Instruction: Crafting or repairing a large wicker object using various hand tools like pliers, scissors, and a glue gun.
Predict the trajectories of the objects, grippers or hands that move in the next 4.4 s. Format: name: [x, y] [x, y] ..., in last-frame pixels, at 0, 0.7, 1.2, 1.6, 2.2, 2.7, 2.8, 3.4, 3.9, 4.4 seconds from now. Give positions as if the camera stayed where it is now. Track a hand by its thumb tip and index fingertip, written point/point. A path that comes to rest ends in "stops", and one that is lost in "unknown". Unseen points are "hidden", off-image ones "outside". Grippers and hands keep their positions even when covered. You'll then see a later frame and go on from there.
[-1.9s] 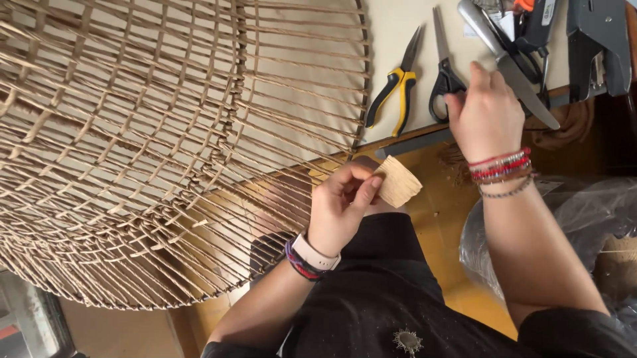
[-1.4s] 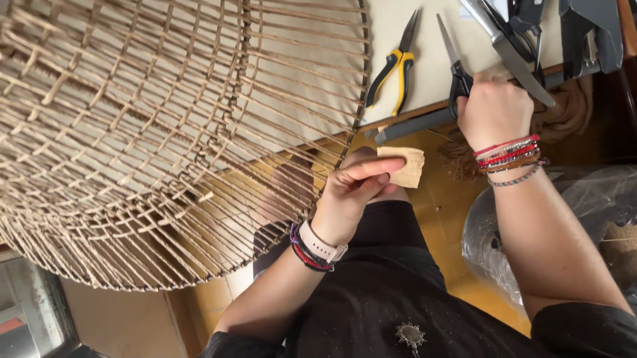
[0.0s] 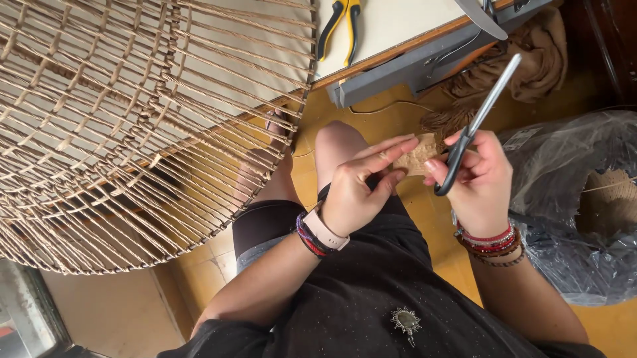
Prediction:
black-handled scissors: [468, 136] [467, 132] [465, 128] [482, 135] [435, 167] [431, 163] [431, 162] [437, 161] [434, 137] [456, 135]
tan paper piece: [417, 153] [416, 149] [417, 143] [418, 136] [414, 125] [411, 124] [411, 123] [419, 137] [411, 167] [411, 137]
left hand: [408, 166]/[416, 136] [416, 173]/[416, 133] [417, 159]/[417, 127] [410, 153]/[412, 118] [409, 143]/[412, 106] [408, 141]/[408, 103] [406, 141]/[407, 105] [413, 153]/[419, 119] [402, 168]/[400, 112] [404, 153]/[403, 134]
right hand: [425, 165]/[445, 142] [425, 160]/[447, 137] [425, 154]/[446, 132] [441, 162]/[461, 138] [420, 196]/[421, 173] [417, 190]/[417, 176] [417, 190]/[416, 175] [421, 183]/[420, 173] [414, 165]/[421, 143] [409, 155]/[424, 139]

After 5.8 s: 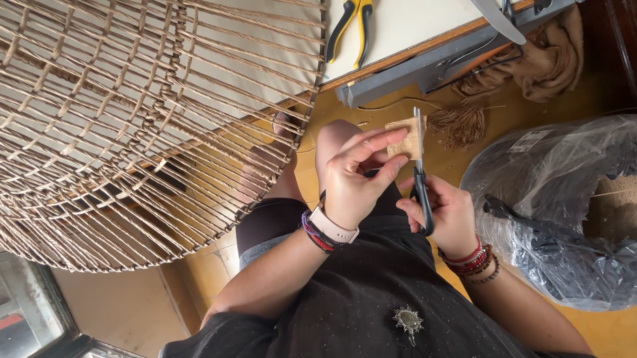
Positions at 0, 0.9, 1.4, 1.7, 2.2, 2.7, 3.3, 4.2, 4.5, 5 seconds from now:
black-handled scissors: [419, 175] [446, 170] [464, 206] [462, 206] [461, 202] [504, 204] [469, 201] [459, 199] [460, 196] [505, 193]
tan paper piece: [406, 138] [408, 148] [428, 181] [428, 182] [428, 180] [418, 181] [421, 178] [421, 177] [422, 176] [409, 170]
left hand: [406, 156]/[400, 130] [396, 170]/[402, 139] [391, 202]/[429, 173] [391, 206]/[429, 176] [391, 203]/[427, 176] [402, 190]/[414, 173] [395, 200]/[419, 171] [396, 196]/[418, 171] [399, 197]/[420, 171] [394, 182]/[403, 163]
right hand: [402, 200]/[403, 186] [431, 196]/[423, 180] [476, 251]/[459, 217] [474, 250]/[464, 216] [469, 238]/[490, 209] [527, 252]/[507, 222] [484, 246]/[475, 218] [475, 240]/[485, 212] [474, 235]/[482, 212] [522, 239]/[509, 211]

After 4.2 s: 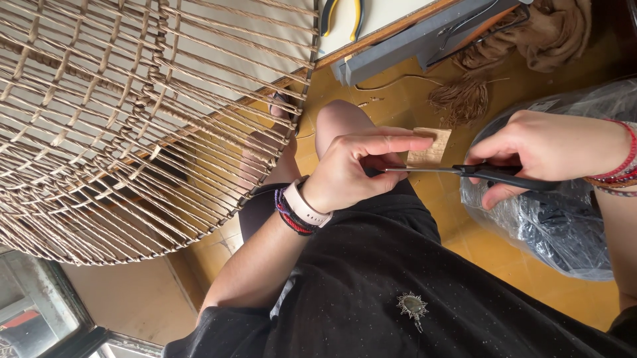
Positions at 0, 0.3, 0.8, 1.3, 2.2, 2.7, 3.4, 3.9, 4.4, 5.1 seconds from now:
black-handled scissors: [468, 171] [468, 169] [515, 163] [473, 161] [469, 160] [477, 143] [506, 81] [491, 109] [489, 117] [491, 93]
tan paper piece: [428, 147] [429, 146] [415, 141] [426, 155] [423, 154] [425, 113] [416, 18] outside stops
small tan paper strip: hidden hidden hidden hidden hidden [415, 146] [434, 115] [448, 92] [453, 108] [446, 84]
left hand: [403, 171]/[425, 142] [405, 172]/[427, 142] [400, 156]/[409, 134] [412, 172]/[426, 142] [410, 172]/[424, 142] [403, 148]/[414, 113] outside [447, 86]/[422, 10] [452, 101]/[436, 22] [449, 81]/[432, 20]
right hand: [485, 212]/[495, 183] [484, 207]/[492, 183] [534, 209]/[519, 182] [490, 203]/[497, 178] [485, 202]/[495, 176] [490, 182]/[494, 161] [510, 121]/[509, 101] [504, 158]/[490, 129] [503, 163]/[489, 132] [489, 132]/[486, 119]

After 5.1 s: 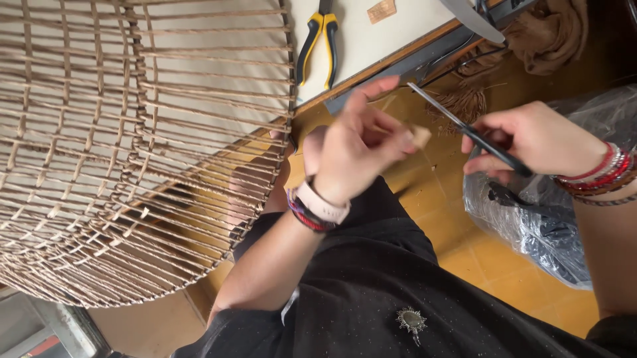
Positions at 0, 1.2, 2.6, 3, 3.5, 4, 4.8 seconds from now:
black-handled scissors: [470, 132] outside stops
small tan paper strip: [418, 136] outside stops
length of tan paper cord: hidden hidden [635, 204] [552, 204] [518, 192] [498, 174] [458, 111]
left hand: [416, 142]/[396, 84] [501, 156]/[526, 140] [575, 196]/[600, 173] [431, 157]/[422, 161] [402, 154]/[400, 155] [453, 159]/[449, 128] [448, 156]/[469, 140]
right hand: [469, 174]/[465, 159] [532, 132]/[552, 100] [548, 186]/[544, 179] [582, 221]/[576, 221] [595, 221]/[602, 237] [571, 209]/[576, 214] [599, 215]/[601, 219]

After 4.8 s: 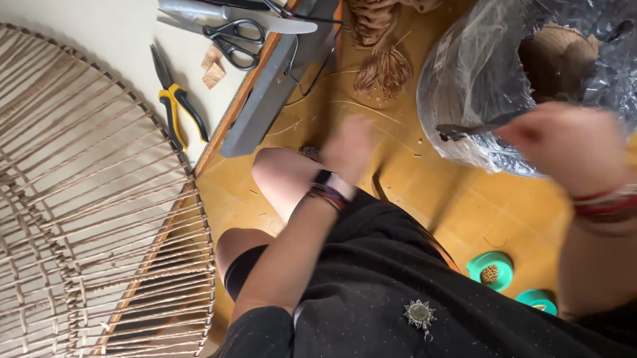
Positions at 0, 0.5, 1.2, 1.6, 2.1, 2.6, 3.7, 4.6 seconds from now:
black-handled scissors: [219, 35] [219, 35] [219, 35] [219, 35] [219, 35] [219, 35] [459, 147] [447, 112]
length of tan paper cord: [343, 103] [355, 99] [413, 137] [389, 138] [390, 127] [318, 131] [397, 111] [390, 107]
left hand: [362, 142]/[371, 120] [422, 164]/[427, 128] [353, 157]/[362, 156] [365, 142]/[367, 145] [335, 144]/[342, 139] [300, 157]/[307, 159] [389, 118]/[393, 135] [382, 117]/[386, 126]
right hand: [498, 129]/[504, 131] [484, 145]/[485, 144] [541, 119]/[559, 127] [516, 119]/[534, 120] [464, 111]/[483, 114] [269, 56]/[250, 34] [459, 182]/[436, 156] [431, 139]/[434, 114]

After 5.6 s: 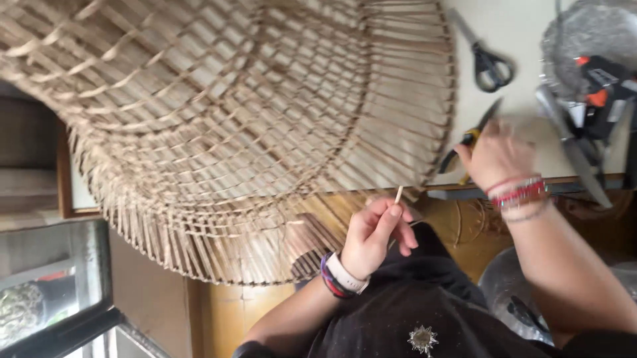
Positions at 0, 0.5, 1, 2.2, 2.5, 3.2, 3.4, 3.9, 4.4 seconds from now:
yellow and black pliers: [471, 137] [486, 161] [382, 308] [460, 251] [475, 234] [483, 134] stops
hot glue gun: [607, 92] [607, 92] [607, 92] [607, 92] [607, 92] [601, 84] [595, 80] [603, 70] [609, 151]
length of tan paper cord: [399, 195] [340, 283] [321, 353] [430, 259] [451, 230] [480, 194] [485, 193] [485, 199] [516, 239]
left hand: [397, 209]/[408, 221] [335, 293]/[350, 294] outside [438, 265]/[438, 262] [455, 239]/[455, 233] [478, 203]/[483, 202] [483, 201]/[483, 202] [481, 209]/[481, 207] [513, 246]/[516, 247]
right hand: [460, 142]/[498, 125] [479, 180]/[506, 160] [403, 315]/[380, 293] [471, 260]/[465, 238] [478, 247]/[473, 229] [586, 126]/[615, 117] [595, 106]/[634, 106] [606, 109]/outside outside/[636, 191]

